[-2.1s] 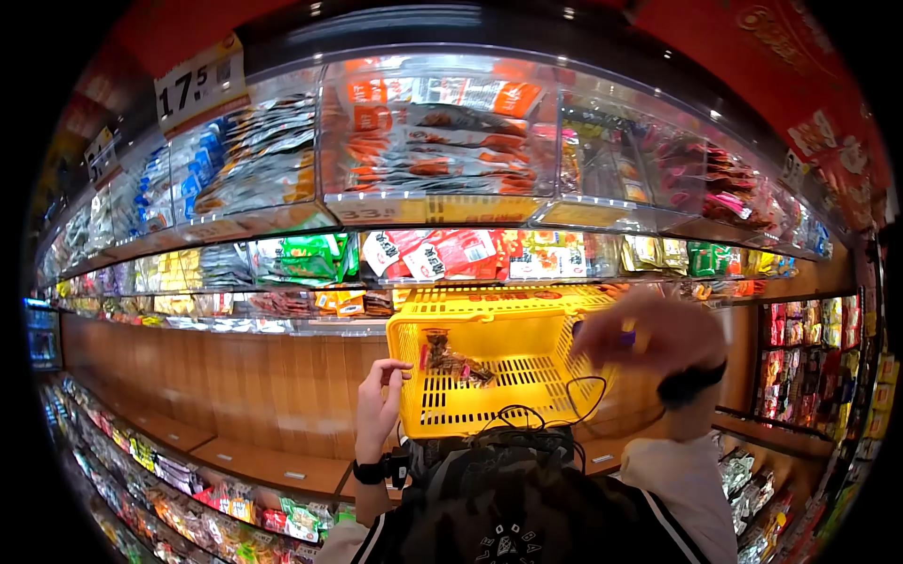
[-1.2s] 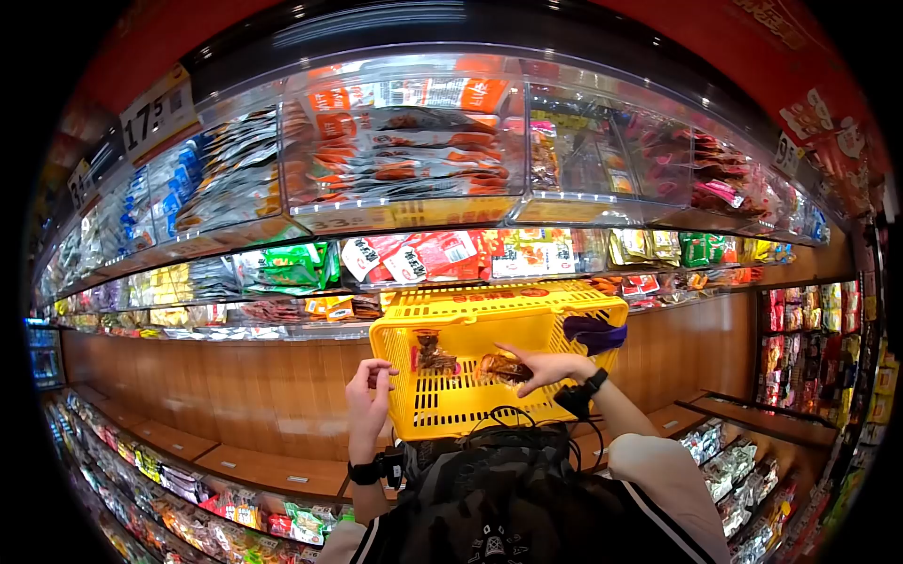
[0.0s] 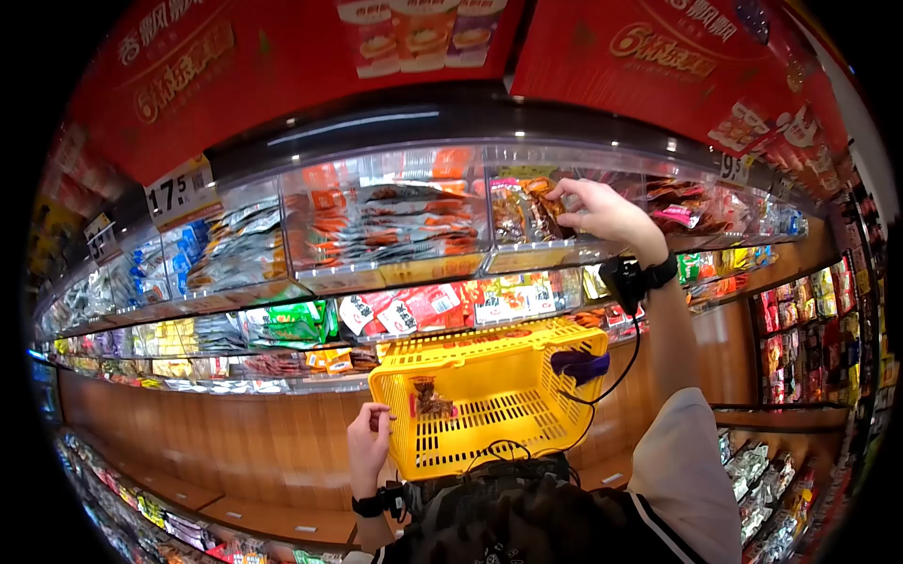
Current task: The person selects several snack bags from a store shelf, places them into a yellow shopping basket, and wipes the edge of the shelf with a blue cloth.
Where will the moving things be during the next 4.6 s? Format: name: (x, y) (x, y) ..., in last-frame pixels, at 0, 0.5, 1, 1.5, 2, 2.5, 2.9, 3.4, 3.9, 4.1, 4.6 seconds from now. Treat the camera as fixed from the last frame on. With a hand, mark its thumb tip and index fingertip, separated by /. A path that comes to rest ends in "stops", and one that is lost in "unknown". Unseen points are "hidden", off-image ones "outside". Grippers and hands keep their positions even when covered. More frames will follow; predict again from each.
brown snack packet with pink ends: (423, 393) (423, 393) (424, 391) (465, 405) (499, 387) (605, 213) (581, 199) stops
brown snack packet with pink ends: (440, 407) (440, 407) (440, 407) (440, 407) (440, 407) (440, 407) (440, 407) (439, 400) (443, 400) (447, 406) (466, 391)
left hand: (386, 406)/(386, 404) (384, 403)/(386, 400) (386, 403)/(388, 400) (454, 419)/(448, 399) (479, 381)/(488, 367) (450, 374)/(449, 357) (446, 414)/(447, 403) (445, 412)/(428, 384) (443, 408)/(432, 388) (445, 410)/(433, 387) (474, 399)/(468, 395)
right hand: (563, 212)/(557, 191) (461, 423)/(464, 422) (430, 377)/(428, 368) (485, 387)/(490, 386) (530, 397)/(518, 367) (618, 200)/(623, 178) (598, 200)/(598, 190) (578, 211)/(580, 187) (608, 293)/(602, 288) (604, 319)/(598, 317) (547, 380)/(542, 360)

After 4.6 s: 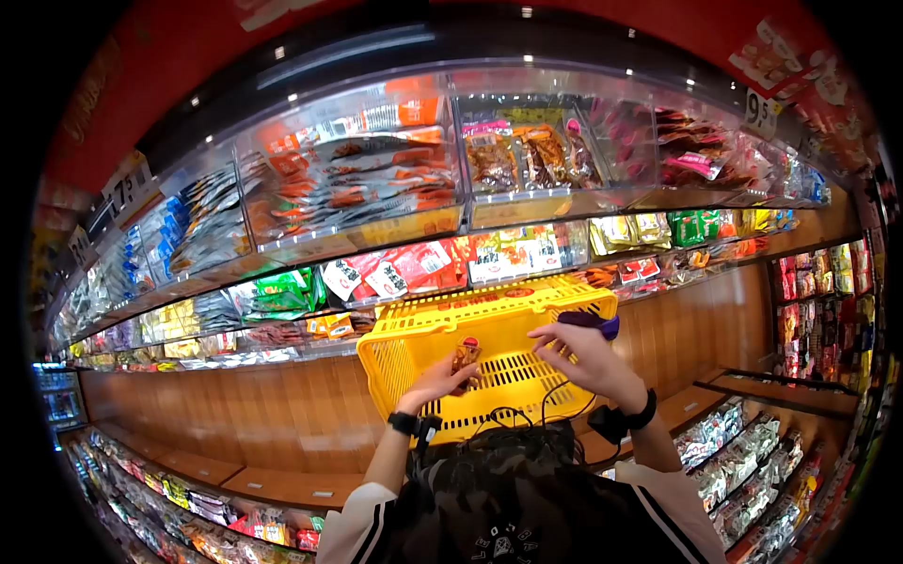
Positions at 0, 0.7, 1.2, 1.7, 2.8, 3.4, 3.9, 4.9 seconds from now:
yellow shopping basket: (487, 360) (487, 360) (487, 360) (488, 364) (493, 361) (499, 367) (492, 363) (469, 376)
dark blue-purple cloth: (590, 326) (590, 326) (590, 326) (590, 326) (595, 319) (597, 326) (590, 324) (566, 357)
brown snack packet with pink ends: (466, 358) (620, 197) (561, 159) (536, 151) (536, 151) (536, 151) (536, 151) hidden
left hand: (472, 368)/(467, 363) (426, 368)/(428, 351) (362, 378)/(353, 363) (386, 371)/(369, 355) (386, 364)/(373, 351) (386, 367)/(375, 356) (389, 369)/(377, 358) (359, 396)/(353, 390)
right hand: (543, 354)/(537, 331) (654, 197)/(645, 173) (598, 151)/(543, 152) (620, 308)/(627, 297) (588, 318)/(594, 316) (590, 318)/(595, 311) (585, 313)/(593, 305) (574, 351)/(582, 340)

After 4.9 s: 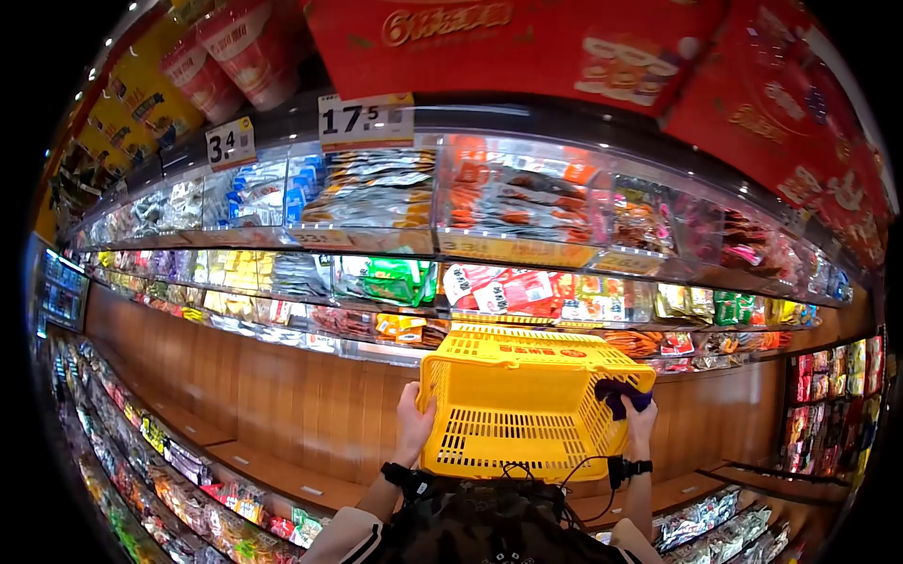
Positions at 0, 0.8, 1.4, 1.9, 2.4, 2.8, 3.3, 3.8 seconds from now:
yellow shopping basket: (528, 402) (458, 391) (452, 386) (450, 386) (444, 387) (446, 384) stops
dark blue-purple cloth: (621, 395) (556, 376) (537, 371) (505, 373) stops
left hand: (433, 393)/(428, 387) (371, 368)/(366, 361) stops
right hand: (622, 395)/(629, 388) (567, 369)/(576, 364) (572, 367)/(597, 347) (521, 283)/(553, 290) (531, 293)/(559, 285) (528, 311)/(557, 280) (535, 206)/(539, 161) (526, 199)/(531, 171)

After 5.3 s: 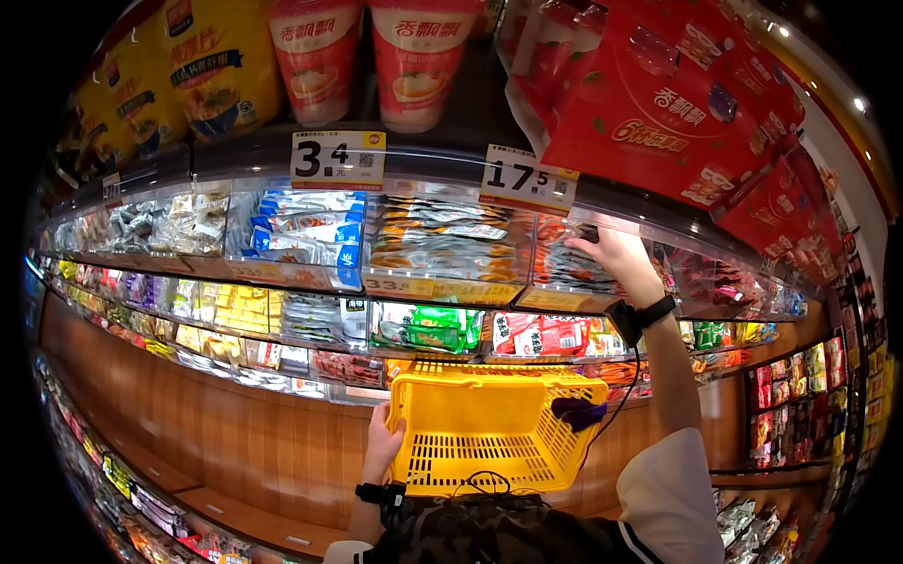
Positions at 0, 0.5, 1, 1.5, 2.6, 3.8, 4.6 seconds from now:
orange and white snack bags: (576, 233) (567, 236) (577, 241) (534, 442) (438, 424) (425, 425) (433, 425)
right hand: (573, 235)/(589, 216) (574, 241)/(577, 207) (603, 253)/(598, 224) (520, 436)/(507, 416) (444, 424)/(442, 429) (436, 431)/(430, 410) (591, 227)/(609, 201)

